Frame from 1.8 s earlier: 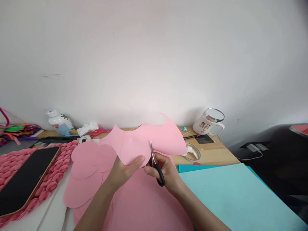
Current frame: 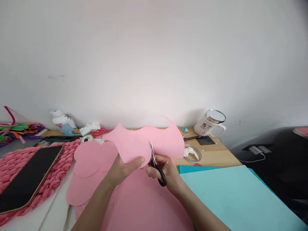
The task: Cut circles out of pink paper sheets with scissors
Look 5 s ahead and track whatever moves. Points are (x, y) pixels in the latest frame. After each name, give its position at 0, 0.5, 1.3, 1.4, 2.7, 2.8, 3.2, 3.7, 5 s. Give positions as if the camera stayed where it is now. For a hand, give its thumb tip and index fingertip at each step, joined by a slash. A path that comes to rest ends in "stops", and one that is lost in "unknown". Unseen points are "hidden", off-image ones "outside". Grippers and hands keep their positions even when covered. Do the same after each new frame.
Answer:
left hand: (144, 157)/(145, 150) (143, 156)/(144, 152) (144, 157)/(145, 143) (144, 156)/(144, 142) (143, 154)/(145, 149) (144, 155)/(146, 151) (144, 155)/(147, 152) (145, 156)/(147, 152) (141, 154)/(142, 150)

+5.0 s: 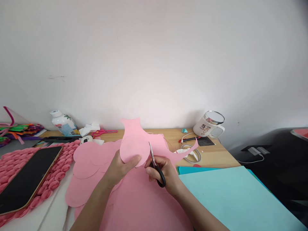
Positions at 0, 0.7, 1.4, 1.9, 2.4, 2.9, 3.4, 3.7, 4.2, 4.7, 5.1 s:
left hand: (141, 155)/(141, 151) (144, 159)/(142, 160) (144, 159)/(142, 159) (143, 159)/(142, 160) (143, 160)/(143, 158) (142, 158)/(142, 159) (141, 158)/(140, 160) (142, 155)/(143, 154) (144, 159)/(143, 161) (143, 163)/(142, 163) (143, 163)/(142, 161)
right hand: (143, 170)/(148, 171) (143, 173)/(150, 170) (143, 174)/(150, 169) (144, 174)/(151, 170) (143, 174)/(150, 170) (144, 173)/(149, 170) (144, 171)/(148, 170) (143, 171)/(148, 170) (145, 173)/(150, 172) (145, 176)/(148, 168) (145, 176)/(148, 171)

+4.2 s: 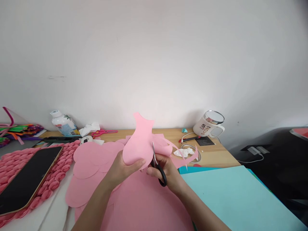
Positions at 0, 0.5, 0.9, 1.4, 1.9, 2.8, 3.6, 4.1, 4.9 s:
left hand: (145, 159)/(143, 160) (143, 162)/(143, 162) (143, 162)/(143, 161) (143, 163)/(142, 161) (141, 157)/(141, 157) (144, 161)/(142, 154) (142, 160)/(142, 153) (140, 155)/(140, 148) (143, 158)/(142, 154)

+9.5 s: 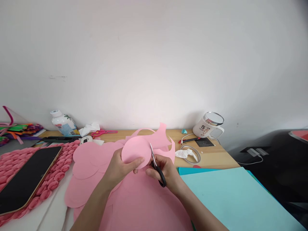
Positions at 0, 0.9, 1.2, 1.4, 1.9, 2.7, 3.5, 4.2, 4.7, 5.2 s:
left hand: (145, 159)/(141, 161) (142, 160)/(138, 160) (141, 159)/(137, 163) (140, 159)/(136, 162) (143, 158)/(139, 157) (144, 161)/(142, 154) (142, 158)/(138, 157) (144, 160)/(141, 163) (144, 162)/(141, 161) (143, 162)/(141, 160)

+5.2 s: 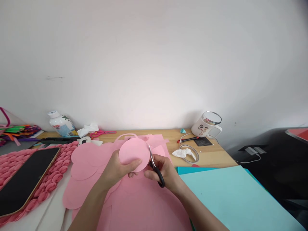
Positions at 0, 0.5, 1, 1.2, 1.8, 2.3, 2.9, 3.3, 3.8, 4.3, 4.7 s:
black-handled scissors: (154, 166) (154, 165) (154, 165) (153, 166) (154, 165) (154, 165) (154, 166) (154, 166) (154, 166) (155, 165) (159, 160)
left hand: (141, 163)/(139, 160) (140, 163)/(137, 159) (138, 160)/(135, 165) (139, 161)/(137, 160) (141, 162)/(139, 157) (140, 161)/(137, 159) (140, 159)/(138, 159) (139, 158)/(138, 158) (138, 156)/(137, 159) (138, 155)/(136, 159) (136, 151)/(131, 166)
right hand: (143, 177)/(148, 170) (143, 176)/(149, 170) (142, 174)/(148, 170) (142, 175)/(148, 170) (143, 176)/(151, 170) (143, 176)/(149, 170) (143, 177)/(153, 171) (144, 178)/(153, 170) (143, 177)/(147, 170) (144, 171)/(149, 169) (147, 161)/(151, 162)

